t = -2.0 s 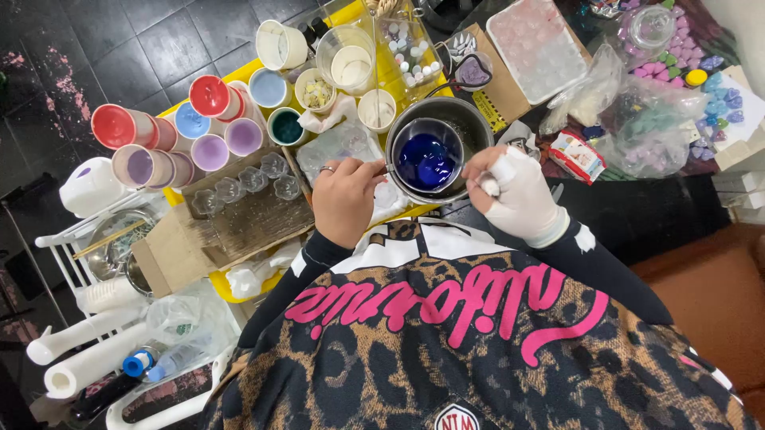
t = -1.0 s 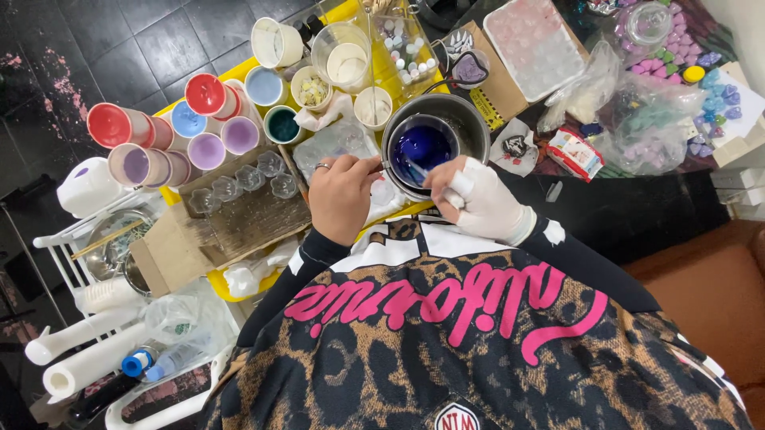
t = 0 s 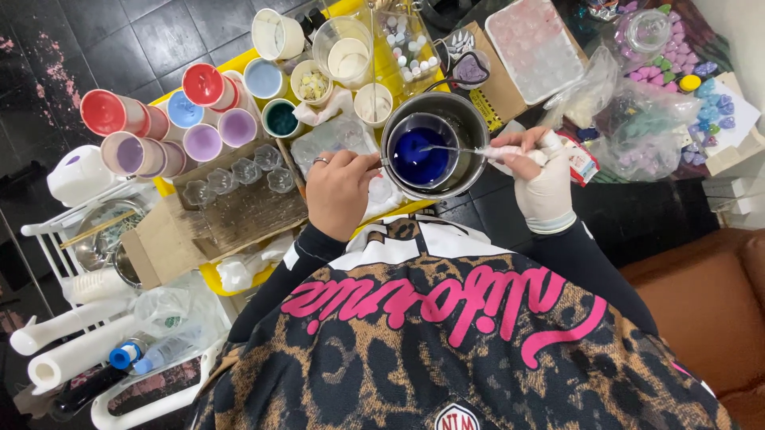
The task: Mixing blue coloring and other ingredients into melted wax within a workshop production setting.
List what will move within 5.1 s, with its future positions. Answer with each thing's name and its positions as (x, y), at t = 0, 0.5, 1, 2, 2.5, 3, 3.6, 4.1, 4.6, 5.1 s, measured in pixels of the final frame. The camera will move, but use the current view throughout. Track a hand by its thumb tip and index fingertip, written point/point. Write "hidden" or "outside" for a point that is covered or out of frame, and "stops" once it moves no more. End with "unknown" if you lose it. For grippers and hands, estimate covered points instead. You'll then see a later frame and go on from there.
metal spoon with white wrapped handle: (478, 150) (493, 165) (504, 169) (507, 142) (509, 148) (488, 141) (484, 137) (460, 156) (443, 175) (461, 187)
right hand: (509, 156)/(524, 147) (509, 175)/(531, 171) (522, 177)/(546, 175) (542, 149)/(565, 140) (526, 155)/(544, 135) (490, 147)/(506, 130) (486, 145)/(499, 126) (464, 163)/(471, 151) (450, 191)/(452, 181) (468, 199)/(471, 191)

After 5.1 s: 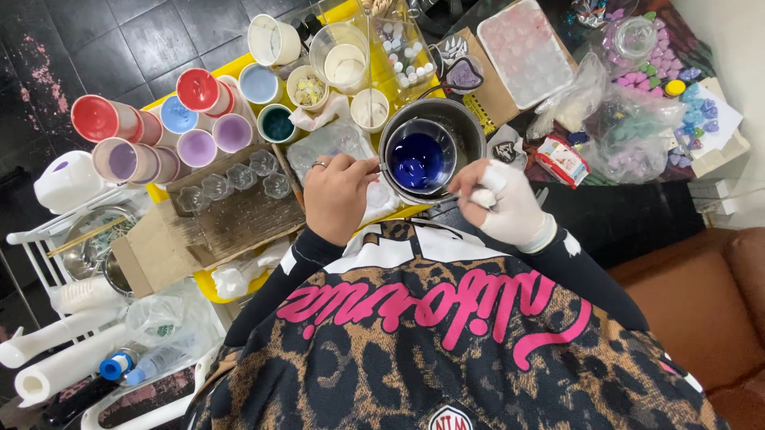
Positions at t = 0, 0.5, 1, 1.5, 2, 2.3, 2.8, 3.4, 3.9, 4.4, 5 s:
metal spoon with white wrapped handle: (457, 191) (460, 164) (432, 170) (431, 189) (443, 191) (449, 163) (434, 165) (437, 163) (429, 167) (428, 174) (436, 174)
right hand: (464, 203)/(466, 195) (467, 177)/(471, 171) (441, 195)/(443, 190) (442, 208)/(443, 201) (451, 208)/(456, 203) (452, 183)/(456, 177) (439, 185)/(442, 180) (441, 184)/(445, 177) (435, 187)/(438, 179) stops

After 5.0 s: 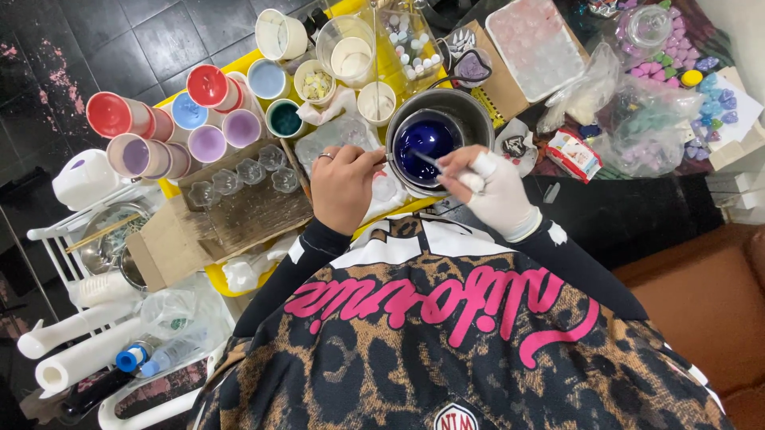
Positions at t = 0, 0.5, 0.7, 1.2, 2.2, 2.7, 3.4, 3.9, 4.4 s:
metal spoon with white wrapped handle: (445, 168) (446, 179) (454, 167) (446, 164) (441, 179) (450, 185) (464, 128) (442, 115) (450, 116)
left hand: (380, 164)/(383, 154) (381, 161)/(383, 154) (380, 162)/(383, 153) (380, 161)/(384, 152) (381, 161)/(384, 152) (381, 162)/(385, 153) (385, 163)/(387, 152) (380, 168)/(366, 136) (330, 135)/(321, 121)
right hand: (444, 183)/(451, 174) (447, 193)/(453, 183) (454, 177)/(462, 170) (445, 181)/(451, 173) (442, 189)/(446, 179) (451, 191)/(454, 181) (473, 114)/(481, 85) (448, 84)/(445, 62) (472, 94)/(473, 46)

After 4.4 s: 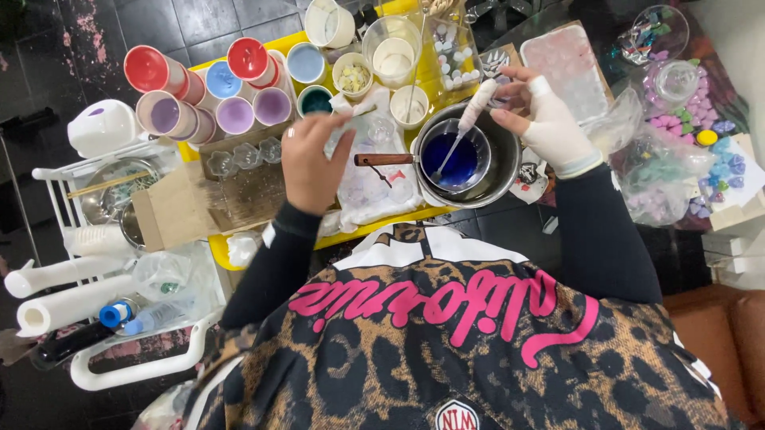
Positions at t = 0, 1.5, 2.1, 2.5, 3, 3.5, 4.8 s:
large clear plastic cup: (392, 50) (426, 163) (421, 205) (418, 217) (416, 208) (423, 200) (440, 204)
white paper cup: (393, 60) (425, 171) (409, 204) (413, 211) (444, 220) (476, 210) (485, 216)
left hand: (351, 133)/(346, 118) (389, 201)/(398, 195) (430, 213)/(389, 171) (415, 211)/(391, 183) (419, 216)/(394, 179) (410, 212)/(403, 172) (397, 196)/(430, 178)
right hand: (494, 119)/(503, 73) (428, 220)/(474, 130) (425, 267)/(453, 183) (419, 236)/(432, 213) (473, 224)/(484, 231) (473, 242)/(497, 192) (462, 241)/(487, 187)

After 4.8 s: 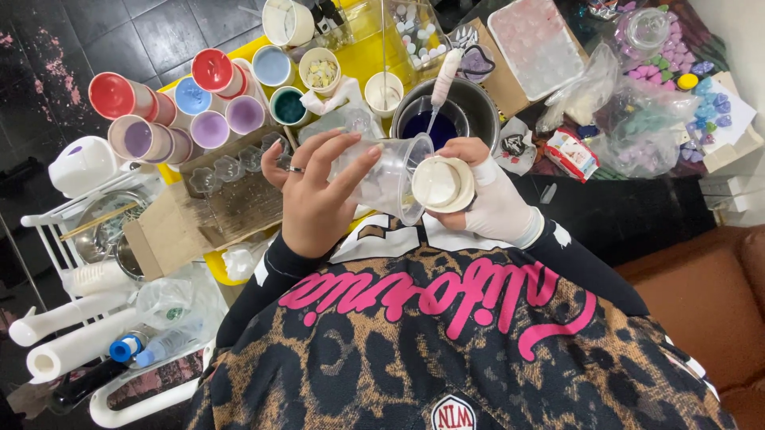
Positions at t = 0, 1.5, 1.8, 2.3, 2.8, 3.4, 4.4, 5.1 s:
large clear plastic cup: (388, 177) (385, 171) (384, 170) (392, 169) (396, 169) (408, 166) (358, 150) (344, 150)
white paper cup: (443, 184) (441, 184) (441, 184) (444, 185) (444, 186) (444, 187) (507, 170) (513, 144)
left hand: (353, 178)/(378, 153) (342, 167)/(389, 144) (342, 167)/(388, 144) (363, 163)/(398, 145) (365, 161)/(404, 145) (355, 150)/(420, 151) (379, 184)/(331, 135) (374, 181)/(327, 136)
right hand: (432, 216)/(444, 154) (430, 219)/(448, 146) (431, 217)/(447, 147) (433, 219)/(451, 150) (432, 218)/(451, 153) (435, 220)/(448, 150) (486, 196)/(537, 152) (495, 165)/(534, 125)

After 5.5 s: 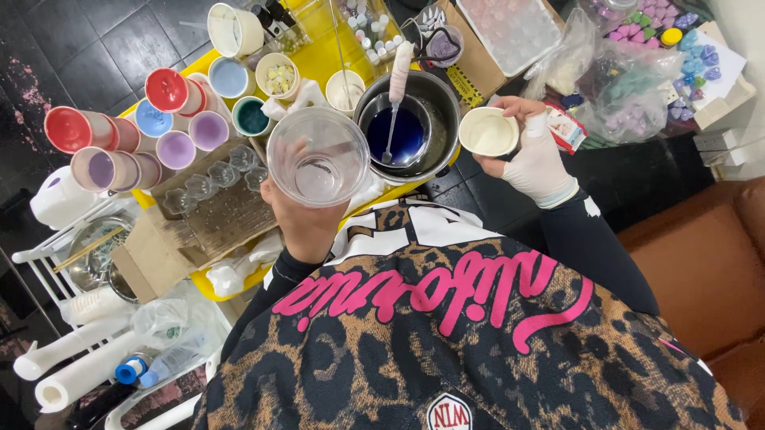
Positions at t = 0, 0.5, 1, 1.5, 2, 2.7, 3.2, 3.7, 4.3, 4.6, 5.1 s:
large clear plastic cup: (318, 158) (322, 157) (327, 157) (328, 158) (328, 161) (331, 177) (353, 188) (313, 221) (207, 208) (225, 201) (215, 201)
white paper cup: (489, 133) (490, 132) (491, 132) (489, 130) (475, 128) (492, 110) (481, 110) (463, 129) (339, 211) (318, 186) (328, 164)
left hand: (353, 185)/(302, 146) (357, 184)/(294, 142) (362, 184)/(303, 143) (361, 185)/(308, 145) (361, 186)/(310, 147) (357, 184)/(310, 153) (362, 190)/(312, 175) (367, 210)/(269, 253) (253, 212)/(208, 225) (262, 213)/(219, 217) (233, 259)/(180, 266)
right hand: (477, 159)/(506, 114) (480, 162)/(505, 114) (481, 163)/(499, 111) (479, 161)/(491, 107) (469, 152)/(461, 98) (483, 145)/(515, 87) (475, 144)/(511, 77) (472, 160)/(459, 91) (357, 233)/(318, 188) (331, 203)/(303, 165) (337, 187)/(321, 140)

